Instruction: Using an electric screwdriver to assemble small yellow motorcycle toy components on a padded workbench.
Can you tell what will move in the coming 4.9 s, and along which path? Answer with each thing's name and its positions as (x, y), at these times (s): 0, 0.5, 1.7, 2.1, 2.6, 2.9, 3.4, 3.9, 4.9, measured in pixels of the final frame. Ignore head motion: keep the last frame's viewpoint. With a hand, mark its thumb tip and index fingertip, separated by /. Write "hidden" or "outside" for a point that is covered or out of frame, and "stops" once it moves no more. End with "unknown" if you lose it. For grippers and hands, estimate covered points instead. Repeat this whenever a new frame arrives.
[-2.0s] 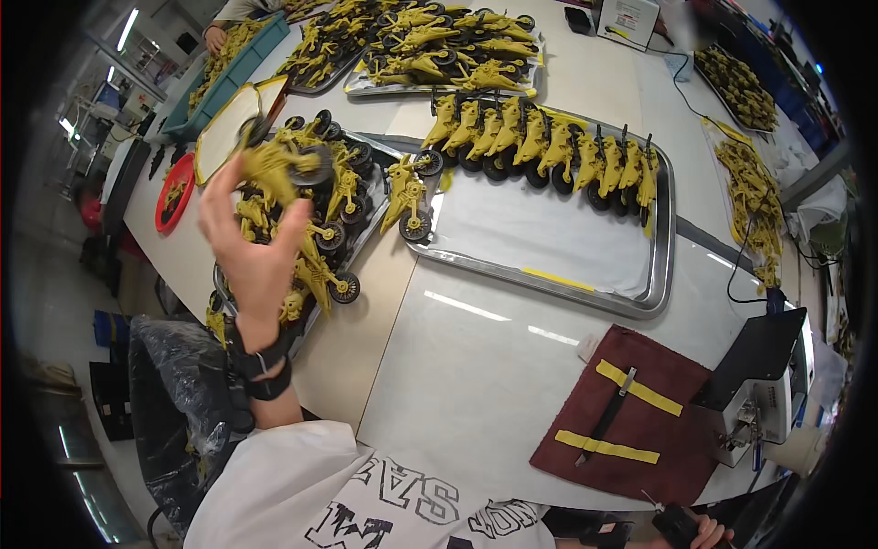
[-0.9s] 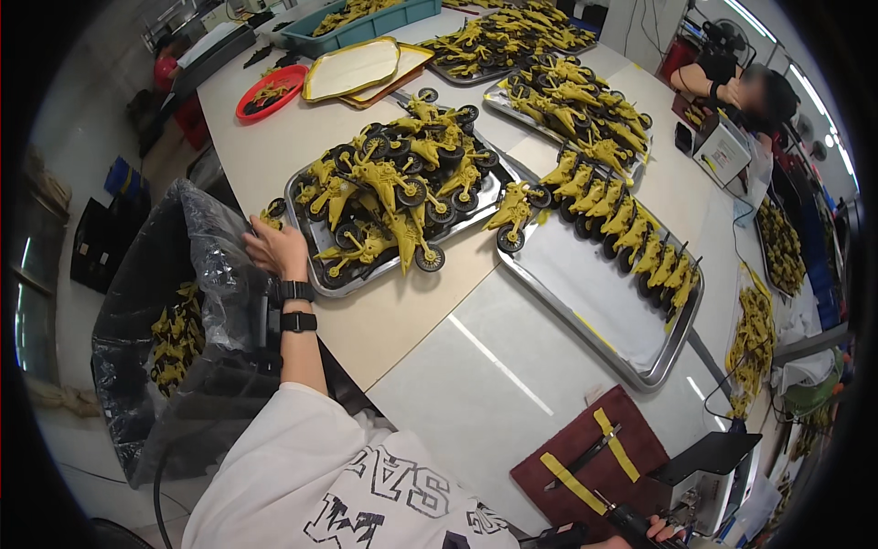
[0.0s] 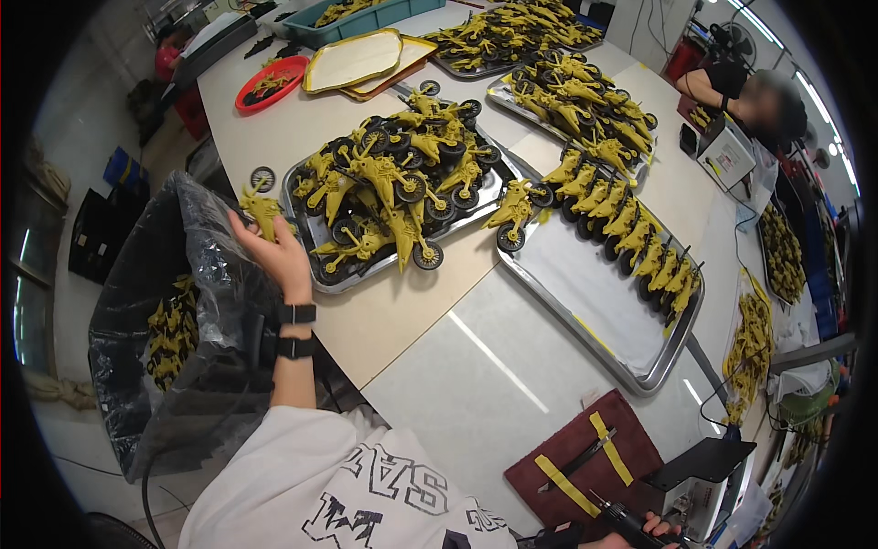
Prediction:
black electric screwdriver: (631, 527) (633, 529) outside outside outside outside outside outside outside
yellow toy motorcycle: (261, 209) (350, 175) hidden hidden hidden hidden hidden hidden hidden
yellow toy motorcycle: (514, 209) (514, 209) (514, 209) (576, 227) (591, 468) (590, 464) (591, 467) (594, 467) (599, 467)
left hand: (275, 224)/(236, 215) (334, 220)/(288, 198) (498, 233)/(553, 178) (534, 240)/(614, 207) (548, 490)/(614, 453) (550, 485)/(607, 453) (550, 487)/(605, 457) unknown
right hand: (683, 543)/(675, 530) (682, 543)/(678, 526) outside outside outside outside outside outside outside

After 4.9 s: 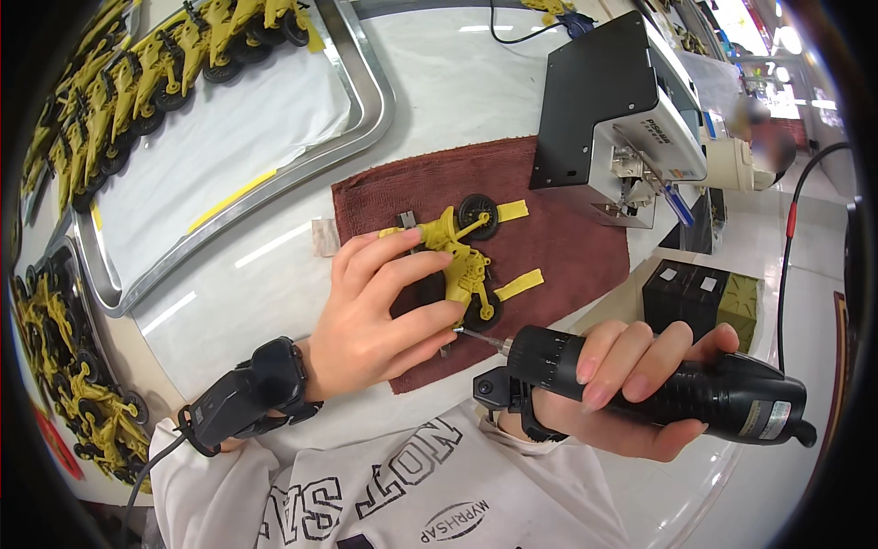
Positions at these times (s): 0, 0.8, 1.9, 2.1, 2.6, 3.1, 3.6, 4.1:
black electric screwdriver: (658, 384) (647, 388) (655, 369) (648, 391) (643, 386) (647, 367) (722, 357) (723, 343)
left hand: (438, 336)/(448, 309) (434, 337)/(440, 322) (448, 342)/(460, 264) (448, 342)/(463, 263) unknown
right hand: (694, 448)/(739, 321) (688, 444)/(728, 317) (645, 422)/(703, 308) (639, 446)/(705, 328) (637, 446)/(700, 338) (629, 418)/(691, 316) (760, 405)/(789, 302) (760, 377)/(782, 283)

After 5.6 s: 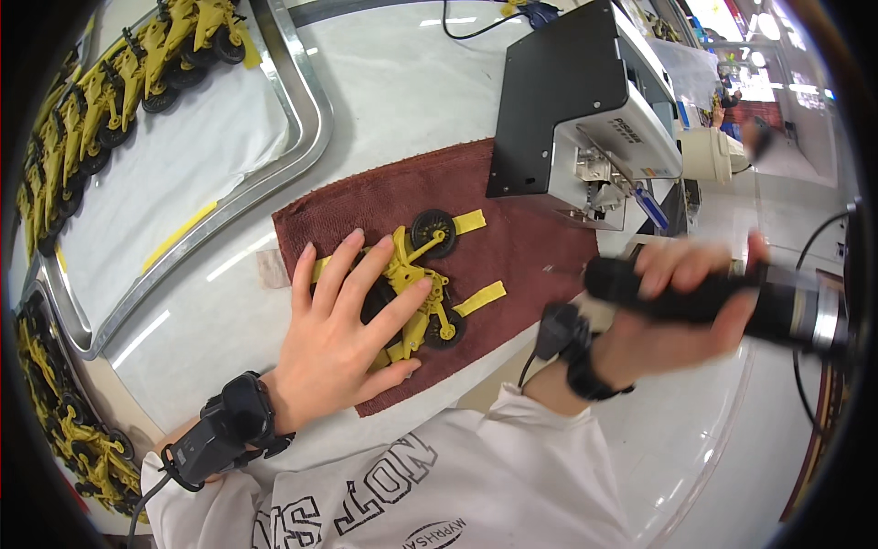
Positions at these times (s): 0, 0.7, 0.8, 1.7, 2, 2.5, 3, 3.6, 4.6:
black electric screwdriver: (720, 299) (633, 362) (626, 370) (714, 369) (738, 276) (619, 391) (607, 370) (652, 411) (666, 295)
left hand: (412, 363)/(421, 289) (412, 365)/(414, 284) (412, 365)/(414, 284) (412, 366)/(429, 306) (405, 369)/(421, 303) (406, 368)/(422, 310) (408, 368)/(408, 322) (402, 360)/(418, 300) (411, 366)/(430, 303)
right hand: (763, 305)/(760, 225) (623, 440)/(679, 282) (629, 457)/(689, 302) (756, 434)/(794, 343) (779, 275)/(767, 216) (590, 483)/(692, 278) (625, 448)/(687, 288) (646, 504)/(753, 382) (692, 342)/(712, 189)

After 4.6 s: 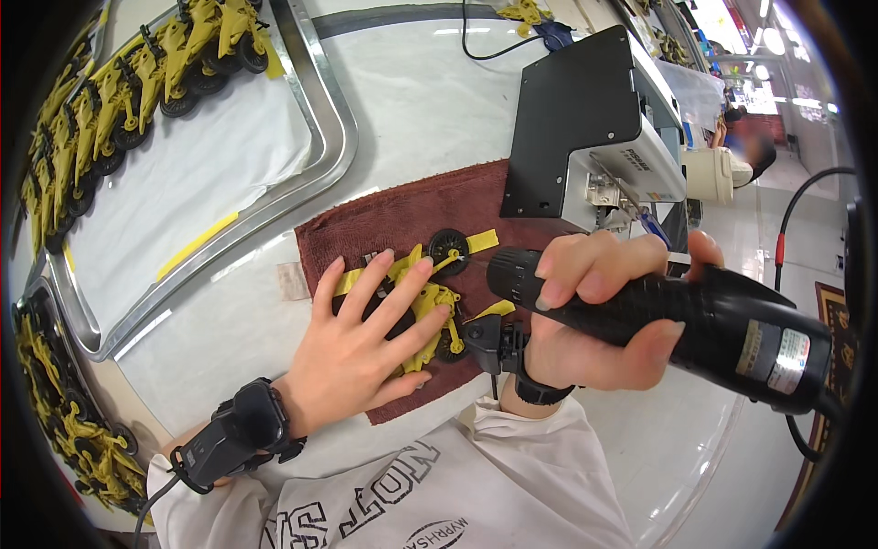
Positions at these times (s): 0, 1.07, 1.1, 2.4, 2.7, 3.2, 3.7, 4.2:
black electric screwdriver: (665, 318) (683, 252) (685, 265) (671, 332) (667, 340) (661, 345) (711, 335) (728, 277)
yellow toy motorcycle: hidden hidden hidden hidden (59, 188) (362, 377) (416, 301) (423, 302)
left hand: (421, 376)/(442, 317) (429, 372)/(457, 296) (428, 370)/(455, 295) unknown
right hand: (687, 361)/(712, 221) (618, 256)/(657, 185) (624, 263)/(668, 187) (691, 329)/(690, 274) (689, 343)/(688, 290) (682, 352)/(682, 292) (744, 377)/(748, 288) (763, 320)/(740, 225)

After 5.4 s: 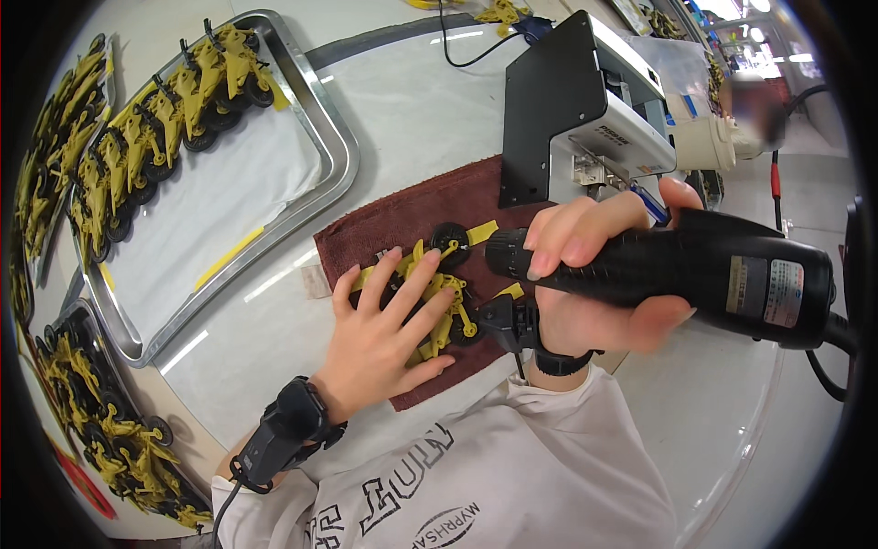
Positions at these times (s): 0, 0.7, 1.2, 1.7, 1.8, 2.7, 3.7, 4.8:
black electric screwdriver: (665, 272) (635, 221) (665, 285) (738, 235) (719, 261) (607, 341) (654, 390) (747, 277)
right hand: (686, 358)/(671, 165) (639, 303)/(592, 137) (665, 387)/(671, 204) (781, 252)/(752, 174) (765, 320)/(740, 195) (469, 401)/(485, 245) (623, 477)/(693, 317) (798, 308)/(784, 214)

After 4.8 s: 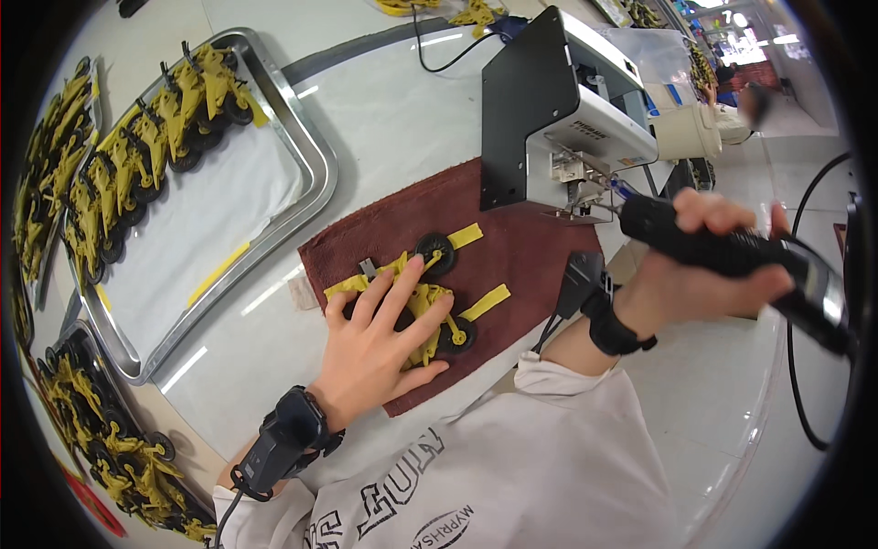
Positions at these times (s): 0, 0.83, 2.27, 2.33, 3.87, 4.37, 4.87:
black electric screwdriver: (734, 264) (620, 404) (607, 432) (603, 438) (634, 320) (627, 308) (657, 321)
yellow toy motorcycle: (423, 299) (421, 304) (421, 303) (421, 303) (290, 418) hidden hidden
yellow toy motorcycle: (78, 247) (78, 247) (78, 247) (78, 247) (78, 247) (78, 247) (60, 280)
left hand: (441, 365)/(440, 304) (440, 366)/(439, 294) (439, 365)/(441, 295) (438, 366)/(440, 295) (328, 452)/(242, 373) unknown
right hand: (789, 292)/(770, 196) (600, 470)/(627, 341) (593, 500)/(626, 379) (579, 504)/(615, 385) (725, 334)/(682, 263) (681, 317)/(649, 239) (695, 339)/(671, 265)

